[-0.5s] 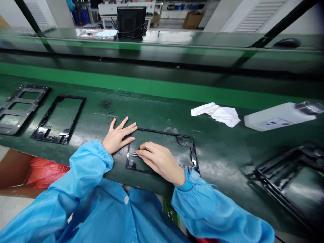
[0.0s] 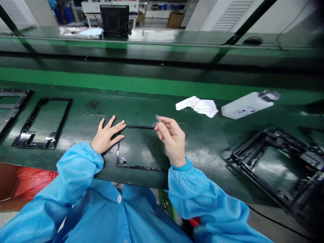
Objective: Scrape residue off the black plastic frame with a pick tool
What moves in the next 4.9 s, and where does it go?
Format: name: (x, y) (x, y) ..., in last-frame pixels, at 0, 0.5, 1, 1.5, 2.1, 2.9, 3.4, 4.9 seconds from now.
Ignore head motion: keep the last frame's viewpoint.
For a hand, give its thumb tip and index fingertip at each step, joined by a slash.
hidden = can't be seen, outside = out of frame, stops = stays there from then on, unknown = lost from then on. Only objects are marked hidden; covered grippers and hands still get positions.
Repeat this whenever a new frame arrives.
metal pick tool (tweezers): (158, 119) (160, 118) (186, 118) (182, 126) (186, 126) (191, 124) (182, 120) (125, 128)
right hand: (159, 124)/(158, 119) (162, 122)/(159, 119) (188, 122)/(185, 115) (184, 131)/(181, 126) (188, 128)/(185, 128) (191, 127)/(189, 122) (184, 123)/(182, 122) (128, 131)/(126, 132)

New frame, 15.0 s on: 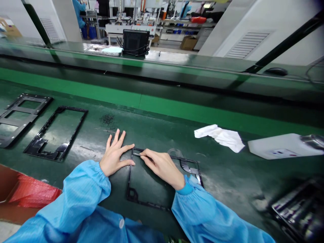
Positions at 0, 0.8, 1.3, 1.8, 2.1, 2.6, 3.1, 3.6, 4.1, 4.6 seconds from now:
left hand: (134, 161)/(133, 145) (124, 144)/(121, 137) (132, 167)/(134, 146) unknown

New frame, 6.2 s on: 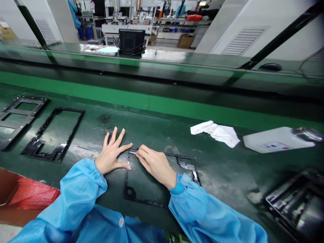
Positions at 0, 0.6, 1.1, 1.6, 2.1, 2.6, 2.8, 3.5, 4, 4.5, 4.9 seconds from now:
metal pick tool (tweezers): (134, 153) (133, 156) (134, 155) (133, 154) (134, 156) (133, 156) (134, 158) (135, 162) (138, 154) (136, 155) (137, 151)
right hand: (139, 154)/(138, 156) (138, 157)/(139, 160) (138, 156)/(139, 159) (138, 156)/(140, 159) (139, 157)/(139, 158) (138, 156)/(139, 160) (138, 158)/(140, 161) (139, 161)/(143, 166) (142, 153)/(144, 159) (139, 157)/(138, 156) (141, 153)/(140, 152)

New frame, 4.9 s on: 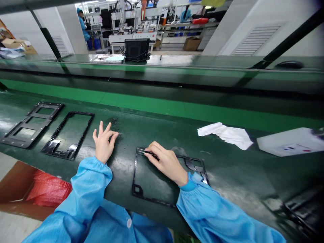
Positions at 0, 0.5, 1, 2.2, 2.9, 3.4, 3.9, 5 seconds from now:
metal pick tool (tweezers): (144, 151) (141, 155) (141, 158) (141, 159) stops
left hand: (117, 134)/(117, 136) (133, 150)/(136, 145) (135, 151)/(139, 147) (139, 153)/(140, 148) stops
right hand: (148, 153)/(147, 153) (146, 156)/(147, 158) (146, 159)/(147, 162) (146, 160)/(147, 164) stops

